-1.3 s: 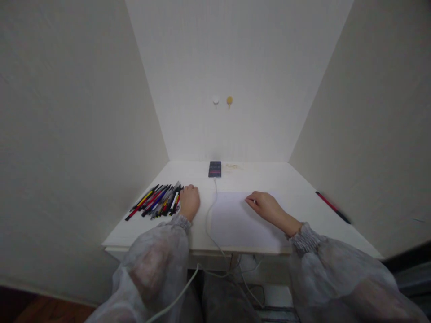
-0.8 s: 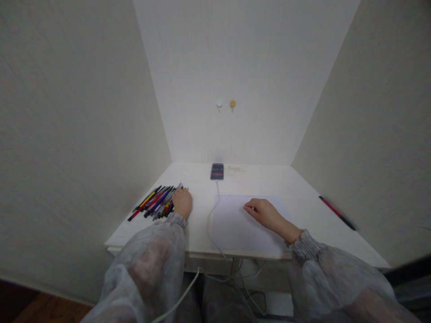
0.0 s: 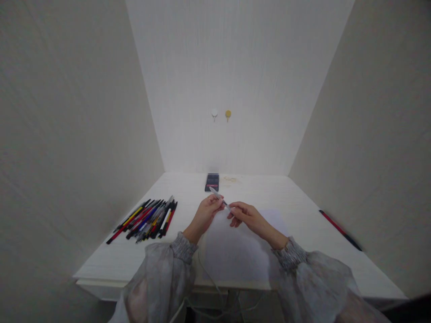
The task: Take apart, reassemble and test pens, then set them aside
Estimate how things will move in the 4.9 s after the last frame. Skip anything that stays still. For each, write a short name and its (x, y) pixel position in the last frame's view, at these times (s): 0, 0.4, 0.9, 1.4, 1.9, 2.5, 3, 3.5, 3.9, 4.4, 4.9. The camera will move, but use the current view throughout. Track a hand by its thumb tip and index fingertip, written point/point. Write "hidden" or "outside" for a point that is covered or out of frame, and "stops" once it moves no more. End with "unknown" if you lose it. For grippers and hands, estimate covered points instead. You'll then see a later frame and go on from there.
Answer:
clear pen barrel: (220, 199) (221, 204) (237, 207) (236, 211) (238, 207) (237, 206) (237, 209) (236, 209) (233, 209) (233, 208) (233, 212)
left hand: (222, 200)/(224, 199) (218, 202)/(218, 201) (232, 223)/(228, 218) (234, 224)/(232, 227) (229, 214)/(230, 220) (227, 214)/(226, 222) (227, 214)/(226, 222) (227, 214)/(226, 223) (224, 211)/(225, 217) (225, 210)/(225, 219) (230, 219)/(227, 216)
right hand: (232, 210)/(228, 209) (239, 204)/(238, 207) (240, 200)/(238, 202) (237, 205)/(235, 208) (245, 200)/(242, 199) (247, 200)/(245, 194) (244, 202)/(249, 195) (243, 204)/(247, 196) (243, 206)/(246, 197) (246, 204)/(247, 196) (243, 205)/(244, 198)

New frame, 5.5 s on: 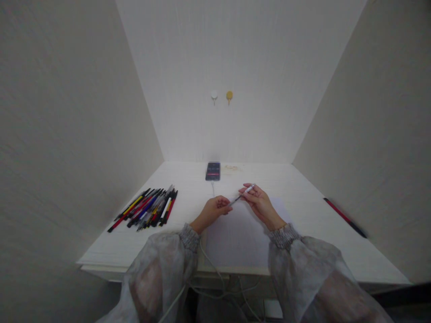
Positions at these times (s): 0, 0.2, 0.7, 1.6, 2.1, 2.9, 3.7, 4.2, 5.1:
clear pen barrel: (234, 201) (233, 203) (227, 208) (223, 207) (226, 213) (226, 220) (222, 212) (221, 213) (223, 216)
clear pen top with clip: hidden hidden (250, 188) (250, 190) (253, 199) (254, 207) (256, 211) (258, 215) (258, 215)
black ink refill: hidden hidden (233, 202) (227, 202) (228, 209) (228, 218) (228, 220) (232, 225) (244, 227)
left hand: (233, 208)/(229, 204) (230, 200)/(232, 203) (233, 208)/(231, 209) (228, 205)/(228, 208) (230, 212)/(229, 212) (231, 219)/(227, 217) (226, 215)/(228, 212) (224, 216)/(226, 214) (225, 217)/(227, 215)
right hand: (245, 194)/(245, 186) (246, 193)/(247, 185) (249, 190)/(249, 183) (249, 190)/(250, 186) (250, 204)/(250, 200) (250, 203)/(249, 204) (232, 215)/(233, 219) (239, 224)/(241, 231) (249, 229)/(255, 231)

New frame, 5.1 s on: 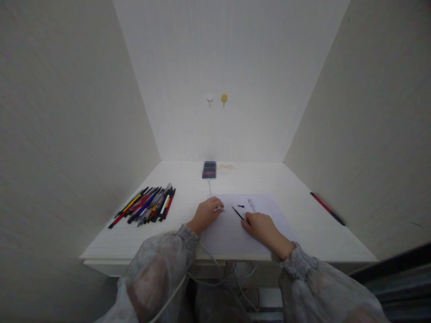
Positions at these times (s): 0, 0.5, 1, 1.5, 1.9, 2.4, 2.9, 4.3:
left hand: (222, 211)/(223, 209) (225, 211)/(227, 212) (222, 207)/(226, 207) (222, 212)/(226, 211) (219, 216)/(227, 214) (218, 216)/(226, 216) (226, 219)/(224, 210) (226, 218)/(226, 210)
right hand: (244, 221)/(249, 223) (225, 215)/(225, 217) (227, 215)/(228, 219) (241, 205)/(239, 209) (233, 210)/(234, 212) (233, 207)/(235, 211) (252, 204)/(252, 208) (234, 210)/(235, 207)

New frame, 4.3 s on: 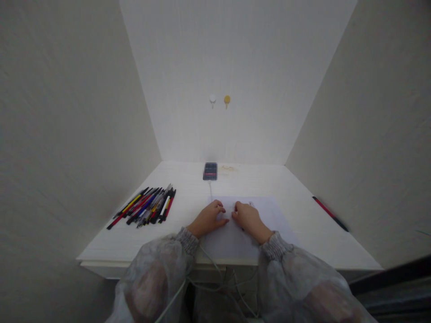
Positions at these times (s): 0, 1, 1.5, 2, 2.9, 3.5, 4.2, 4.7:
clear pen top with clip: (252, 205) (252, 205) (252, 205) (252, 205) (258, 207) (266, 211) hidden hidden
small black pen plunger: (241, 209) (241, 209) (242, 209) (245, 213) (250, 220) stops
small clear pen part: hidden hidden hidden hidden (232, 206) (248, 207) hidden hidden
left hand: (227, 221)/(227, 213) (222, 213)/(223, 212) (226, 211)/(228, 211) unknown
right hand: (235, 212)/(236, 210) (242, 220)/(243, 221) (246, 206)/(246, 208) (251, 217)/(251, 218) (255, 212)/(257, 214) (266, 217)/(268, 217) (256, 212)/(256, 213) (260, 213)/(262, 215)

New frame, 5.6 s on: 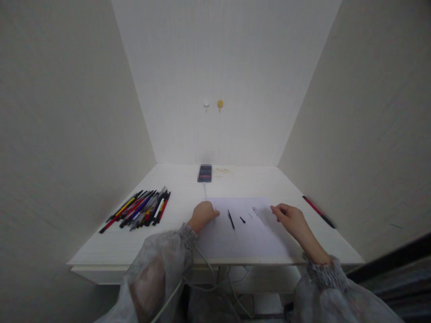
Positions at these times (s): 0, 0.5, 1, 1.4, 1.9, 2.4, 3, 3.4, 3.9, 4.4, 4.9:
clear pen barrel: hidden (218, 201) (218, 197) (219, 197) (212, 196) (213, 210) (213, 227) hidden hidden hidden hidden
black ink refill: (232, 220) (232, 220) (232, 220) (232, 220) (232, 220) (230, 217) (226, 214) (217, 220) (223, 219) (241, 192) (230, 201)
small metal pen spring: (225, 217) hidden hidden hidden hidden hidden hidden hidden (209, 201) (231, 200) (217, 193)
left hand: (216, 212)/(212, 214) (219, 198)/(219, 206) (216, 194)/(219, 198) (214, 195)/(216, 195) (210, 192)/(212, 196) (220, 205)/(215, 207) (219, 212)/(214, 206) (210, 201)/(207, 203) (209, 200)/(208, 204) (230, 199)/(230, 200) (216, 190)/(217, 195)
right hand: (272, 207)/(275, 218) (251, 202)/(254, 212) (223, 202)/(223, 199) (223, 202)/(220, 200) (236, 209)/(236, 213) (233, 221)/(234, 220) (227, 220)/(225, 218) (214, 230)/(218, 228) (226, 228)/(226, 228) (233, 201)/(241, 205) (231, 198)/(232, 204)

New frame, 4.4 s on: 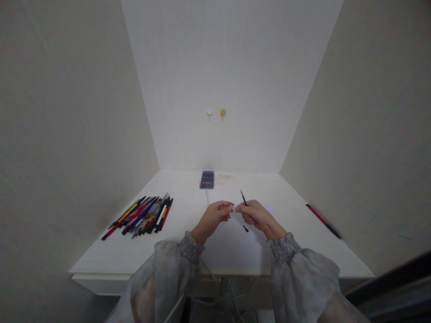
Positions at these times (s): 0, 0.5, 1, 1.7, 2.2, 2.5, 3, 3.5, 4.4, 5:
clear pen barrel: hidden hidden hidden hidden hidden hidden hidden (213, 198) (218, 202) (226, 209)
black ink refill: (244, 200) (233, 208) (229, 209) (230, 207) (229, 210) (230, 208) (232, 206) (232, 207) (228, 215) hidden
small metal pen spring: (234, 207) (220, 200) (219, 201) (224, 203) (226, 205) (227, 202) (230, 200) (230, 199) hidden hidden
left hand: (233, 207)/(233, 208) (219, 197)/(220, 202) (219, 198)/(219, 201) (224, 201)/(225, 205) (225, 201)/(227, 205) (221, 198)/(223, 204) (223, 221)/(216, 222) (215, 196)/(216, 203) (218, 198)/(219, 203) (228, 206)/(226, 210)
right hand: (236, 209)/(244, 213) (234, 206)/(236, 212) (233, 209)/(234, 213) (233, 211)/(233, 211) (230, 214)/(228, 213) (231, 212)/(230, 214) (232, 210)/(232, 212) (232, 210)/(232, 213) (229, 216)/(228, 219) (230, 213)/(235, 212)

